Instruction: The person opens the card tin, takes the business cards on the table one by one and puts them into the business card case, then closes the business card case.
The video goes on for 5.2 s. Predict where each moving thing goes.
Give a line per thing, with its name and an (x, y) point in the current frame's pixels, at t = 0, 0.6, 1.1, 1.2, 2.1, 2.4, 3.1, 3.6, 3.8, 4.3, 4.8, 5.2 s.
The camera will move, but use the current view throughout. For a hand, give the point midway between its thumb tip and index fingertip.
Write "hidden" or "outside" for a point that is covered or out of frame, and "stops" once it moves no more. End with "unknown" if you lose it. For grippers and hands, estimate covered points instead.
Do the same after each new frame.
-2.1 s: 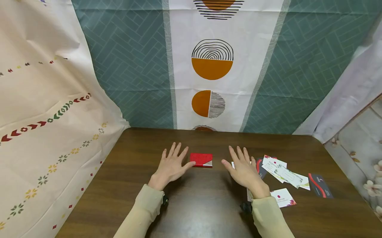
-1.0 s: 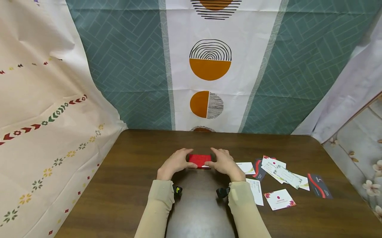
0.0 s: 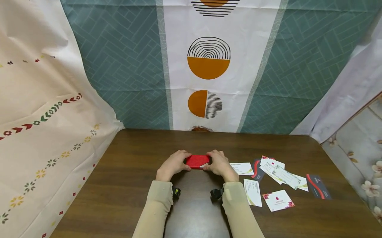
left hand: (190, 162) (189, 161) (190, 161) (190, 160) (189, 153) (189, 148) (188, 145) (190, 150) (191, 154) (192, 159) stops
right hand: (203, 161) (203, 161) (203, 161) (203, 161) (203, 159) (203, 158) (204, 158) (204, 158) (204, 158) (203, 160) (205, 159) (213, 155)

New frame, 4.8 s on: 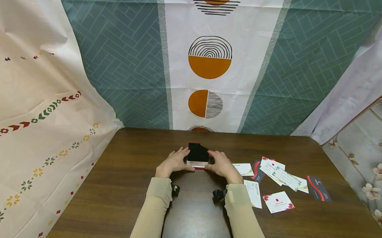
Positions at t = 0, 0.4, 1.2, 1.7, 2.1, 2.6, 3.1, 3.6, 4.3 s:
white business card with yellow-green curve: (243, 169) (243, 169) (243, 169) (238, 168) (238, 169) (236, 167) (223, 157) (205, 146) (197, 147)
right hand: (204, 159) (213, 155) (238, 166) (239, 170) (240, 169) (239, 164) (226, 155) (209, 144) (200, 145)

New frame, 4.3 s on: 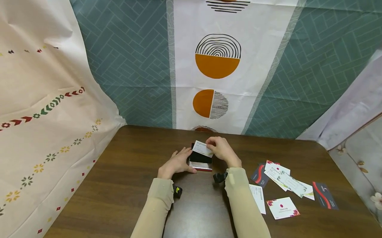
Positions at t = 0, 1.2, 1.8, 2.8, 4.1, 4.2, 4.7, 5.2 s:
white business card with yellow-green curve: (203, 149) (201, 152) (200, 157) (197, 160) (201, 160) stops
right hand: (204, 146) (201, 147) (201, 153) (200, 159) (229, 163) (235, 164) (264, 170) (289, 181)

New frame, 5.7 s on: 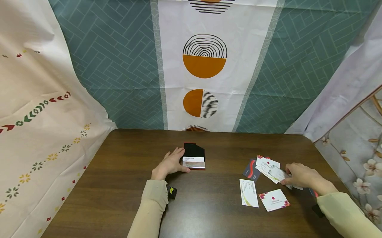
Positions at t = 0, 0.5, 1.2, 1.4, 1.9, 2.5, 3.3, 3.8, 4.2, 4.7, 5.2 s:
business card with green leaf border: (278, 175) (279, 175) (274, 169) (262, 163) (233, 152) (208, 148) (196, 148) (194, 152) (194, 155) (192, 157) (191, 158)
right hand: (283, 180) (283, 178) (277, 167) (266, 161) (238, 149) (212, 145) (199, 145) (197, 147) (196, 149) (194, 152) (194, 156)

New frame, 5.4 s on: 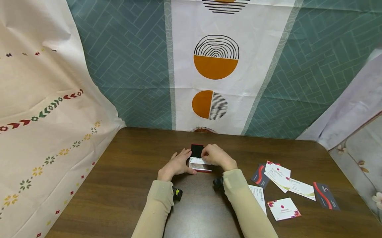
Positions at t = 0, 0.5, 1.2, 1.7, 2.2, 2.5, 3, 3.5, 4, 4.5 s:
white business card with yellow-green curve: (278, 178) (278, 178) (278, 178) (278, 178) (278, 178) (278, 178) (278, 177) (278, 177) (279, 177) (270, 165)
right hand: (201, 159) (201, 162) (201, 154) (233, 151) (261, 161) (275, 171) (282, 184) (282, 184) (283, 176) (272, 165)

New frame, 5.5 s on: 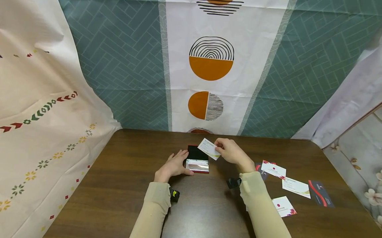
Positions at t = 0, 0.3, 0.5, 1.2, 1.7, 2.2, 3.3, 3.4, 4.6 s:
white business card with yellow-green curve: (209, 149) (201, 150) (201, 151) (198, 158) (196, 160) stops
right hand: (214, 149) (205, 150) (204, 151) (201, 154) (199, 158) (198, 161) (198, 160) (198, 159) (250, 159)

